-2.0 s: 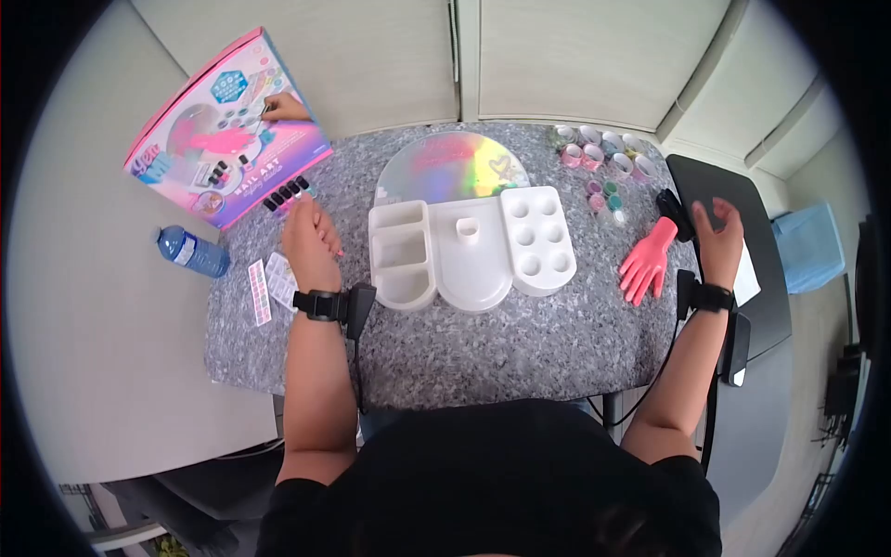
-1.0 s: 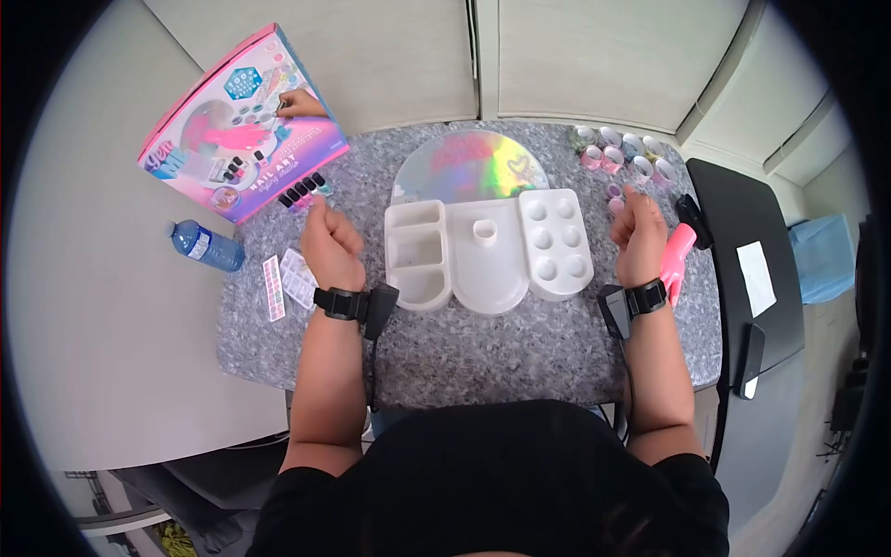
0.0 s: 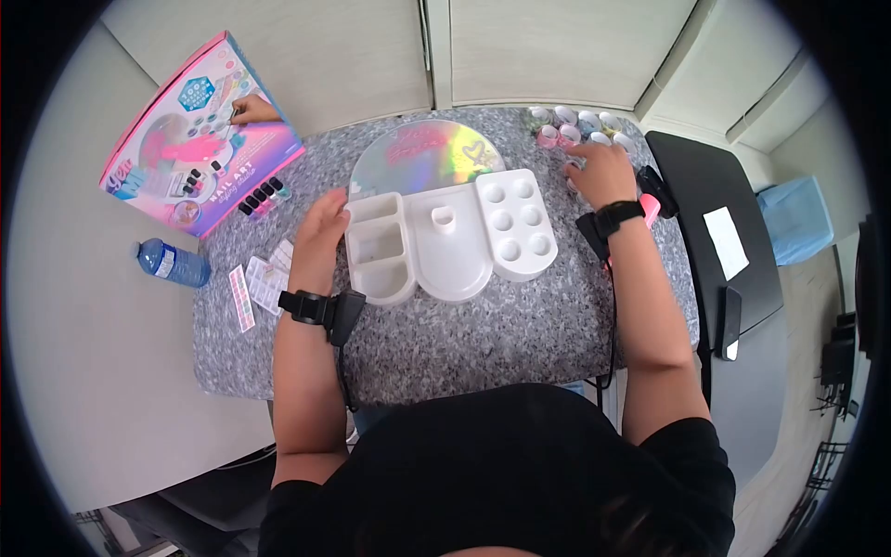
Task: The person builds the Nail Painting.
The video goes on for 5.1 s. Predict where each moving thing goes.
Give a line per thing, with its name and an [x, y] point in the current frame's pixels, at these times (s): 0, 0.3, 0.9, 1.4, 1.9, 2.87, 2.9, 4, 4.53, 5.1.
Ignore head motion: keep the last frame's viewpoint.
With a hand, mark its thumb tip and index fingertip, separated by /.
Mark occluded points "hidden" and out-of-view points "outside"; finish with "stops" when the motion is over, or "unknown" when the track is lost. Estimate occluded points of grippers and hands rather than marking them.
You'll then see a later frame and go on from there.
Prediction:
purple glitter pot: [563, 156] [557, 149] [501, 202] [497, 208] stops
green glitter pot: hidden hidden hidden [588, 165] [531, 197] [513, 209] stops
pink glitter pot: [574, 182] [574, 182] [574, 182] [574, 182] [558, 194] [512, 228] [511, 227] [488, 240] stops
teal glitter pot: [592, 182] [592, 182] [592, 182] [592, 182] [592, 182] [592, 182] [592, 182] [544, 225] [520, 239] [520, 239]
silver glitter pot: [584, 198] [584, 198] [584, 198] [584, 198] hidden hidden hidden hidden [593, 203] [516, 255]
left hand: [342, 206]/[341, 185] [350, 219]/[347, 188] [364, 231]/[364, 198] [320, 203]/[342, 189] [324, 199]/[344, 189] [336, 200]/[353, 193] stops
right hand: [567, 161]/[571, 149] [545, 152]/[544, 139] [509, 207]/[506, 192] [581, 162]/[588, 157] [542, 205]/[533, 189] [520, 234]/[522, 227] [520, 234]/[523, 227] [544, 238]/[540, 217] [605, 211]/[590, 187] [533, 271]/[527, 254]

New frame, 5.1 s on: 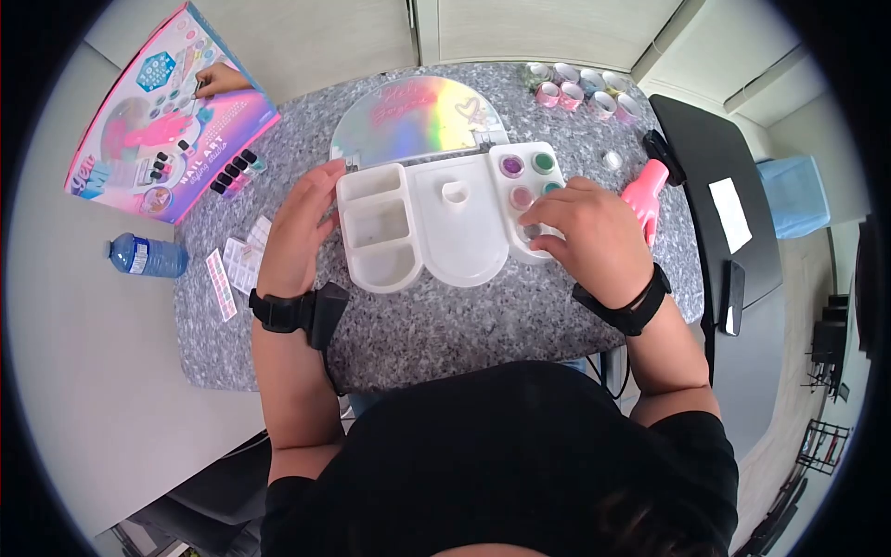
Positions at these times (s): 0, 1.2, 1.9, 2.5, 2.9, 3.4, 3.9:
white nail studio tray with holographic lid: [457, 203] [457, 203] [457, 203] [437, 202] [428, 201] stops
silver glitter pot: [532, 230] [480, 263] stops
white glitter pot: [611, 160] [559, 228] [520, 260] stops
lavender nail polish bottle: [221, 189] [221, 189] [268, 213] [326, 242] [324, 227] stops
hot pink nail polish bottle: [230, 182] [230, 182] [230, 182] [230, 182] [230, 182] [248, 190] [284, 204]
left hand: [317, 170]/[337, 160] [304, 173]/[325, 157] [228, 186]/[216, 180] [338, 247]/[319, 229] [327, 231]/[313, 215] [222, 179]/[202, 168] [276, 211]/[268, 196]
right hand: [540, 241]/[533, 222] [569, 236]/[570, 213] [538, 210]/[539, 180] [498, 221]/[507, 161] [497, 224]/[505, 165] stops

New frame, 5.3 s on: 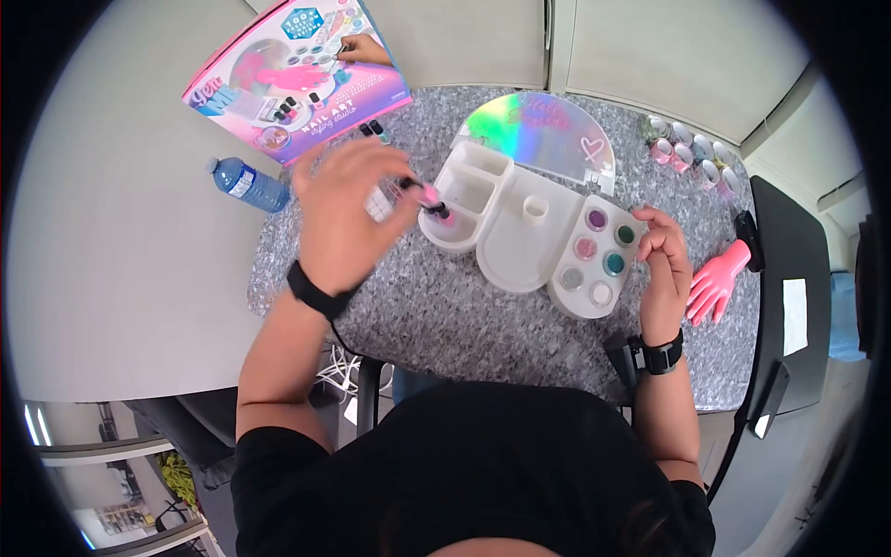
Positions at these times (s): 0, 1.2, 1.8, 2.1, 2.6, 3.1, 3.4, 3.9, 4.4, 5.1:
light pink nail polish bottle: [420, 191] [453, 217] stops
pale glitter nail polish bottle: [368, 132] [366, 134] [463, 214] [463, 216] stops
teal nail polish bottle: [380, 131] [380, 131] [380, 131] [380, 131] [380, 131] [380, 131] [380, 131] [380, 131] [365, 146] [441, 223]
left hand: [414, 192]/[405, 175] [365, 139]/[354, 130] [452, 217]/[454, 199] [453, 218]/[454, 202] [444, 232]/[454, 200] [444, 226]/[454, 202] [444, 227]/[453, 199] [386, 148]/[376, 119] [352, 146]/[352, 132] [437, 228]/[435, 207]
right hand: [648, 245]/[642, 254] [640, 237]/[637, 230] [636, 237]/[633, 230] stops

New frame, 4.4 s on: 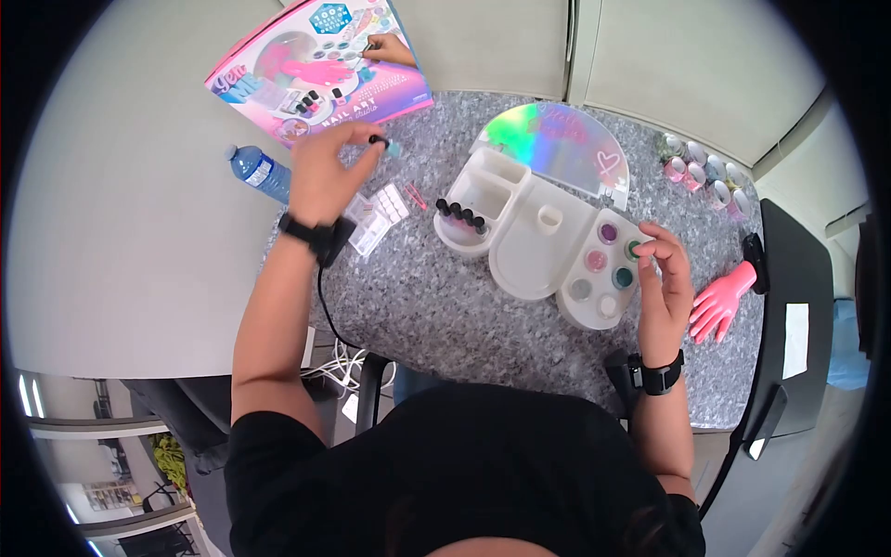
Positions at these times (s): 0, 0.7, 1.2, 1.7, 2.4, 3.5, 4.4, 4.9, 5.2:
teal nail polish bottle: [386, 145] [456, 226] [455, 234] stops
green patterned foil roll: [671, 146] [671, 146] [671, 146] [670, 148] [592, 216] [534, 337] [536, 334] stops
silvery patterned foil roll: [695, 153] [695, 153] [695, 153] [694, 157] [603, 191] [537, 333] stops
left hand: [374, 144]/[374, 130] [452, 231]/[451, 210] [438, 211]/[427, 190] [386, 221]/[413, 202] [396, 287]/[400, 265] [514, 352]/[516, 326] [503, 346]/[507, 326] [513, 343]/[528, 315] [525, 356]/[531, 341]
right hand: [642, 255]/[640, 248] [642, 258]/[640, 247] [638, 250]/[654, 229] [684, 154]/[689, 145] [627, 208]/[620, 204] [561, 359]/[554, 349] [558, 371]/[558, 358] [564, 360]/[555, 341] [573, 349]/[576, 341]

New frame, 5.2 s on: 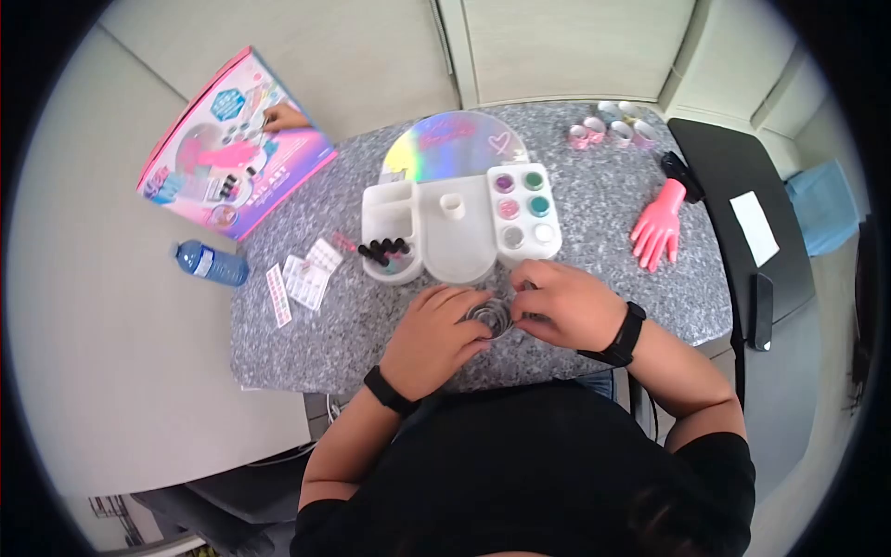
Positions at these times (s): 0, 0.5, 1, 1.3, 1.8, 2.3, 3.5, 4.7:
green patterned foil roll: [489, 317] [486, 310] [486, 310] [486, 310] [493, 311] [498, 314] [492, 300] [499, 317]
blue patterned foil roll: [608, 110] [608, 110] [585, 90] [563, 309] [533, 310] [499, 319] [495, 302] [500, 320]
yellow patterned foil roll: [631, 113] [628, 114] [605, 86] [582, 269] [574, 264] [574, 264] [574, 264] [498, 322]
left hand: [484, 346]/[484, 330] [461, 339]/[461, 316] [437, 343]/[435, 328] [455, 343]/[456, 333] [483, 345]/[484, 325] [483, 333]/[474, 322] [489, 335]/[489, 312] [467, 329]/[470, 321]
right hand: [527, 322]/[524, 313] [627, 102]/[614, 100] [609, 87]/[595, 86] [601, 306]/[583, 289] [559, 330]/[550, 317] [522, 334]/[513, 320] [531, 314]/[522, 294] [526, 343]/[526, 331]

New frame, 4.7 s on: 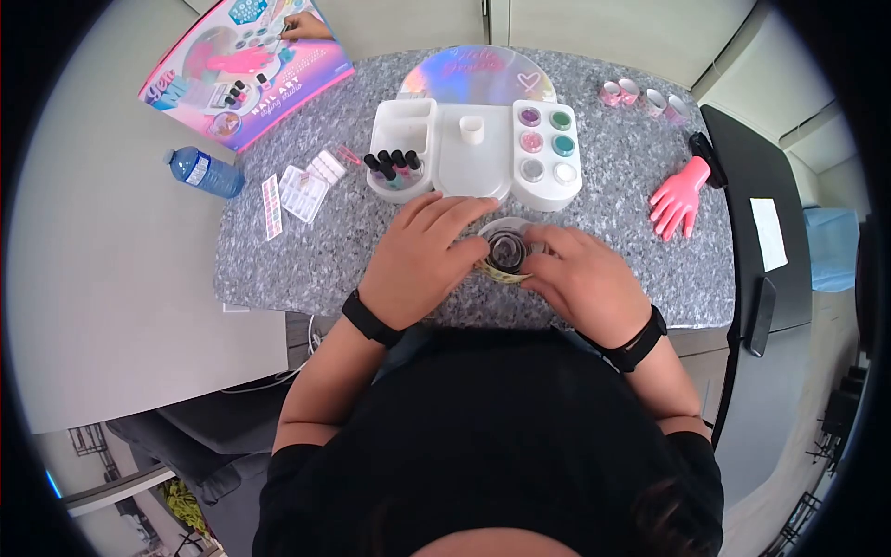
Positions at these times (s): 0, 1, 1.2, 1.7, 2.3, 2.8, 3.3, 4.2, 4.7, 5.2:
yellow patterned foil roll: [507, 253] [508, 253] [510, 246] [426, 152] [378, 134] stops
pink patterned foil roll: [610, 93] [610, 93] [610, 93] [610, 93] [610, 93] [610, 93] [595, 88] [466, 265] [473, 255] [457, 255]
pink patterned foil roll: [628, 92] [628, 92] [628, 92] [628, 92] [628, 92] [621, 94] [613, 97] [488, 235] [478, 244] [459, 247]
left hand: [471, 257]/[476, 247] [497, 277]/[498, 253] [496, 268]/[495, 253] [423, 193]/[410, 166] [346, 194]/[332, 172] [353, 200]/[345, 180] [389, 203]/[382, 181] [454, 276]/[467, 222] [452, 267]/[458, 251] [429, 269]/[427, 259]
right hand: [532, 282]/[534, 268] [541, 277]/[541, 242] [525, 281]/[526, 225] [430, 175]/[417, 130] [388, 141]/[386, 116] [587, 79]/[596, 64] [611, 95]/[607, 91] [508, 253]/[497, 243] [495, 279]/[482, 272] [484, 273]/[468, 268]

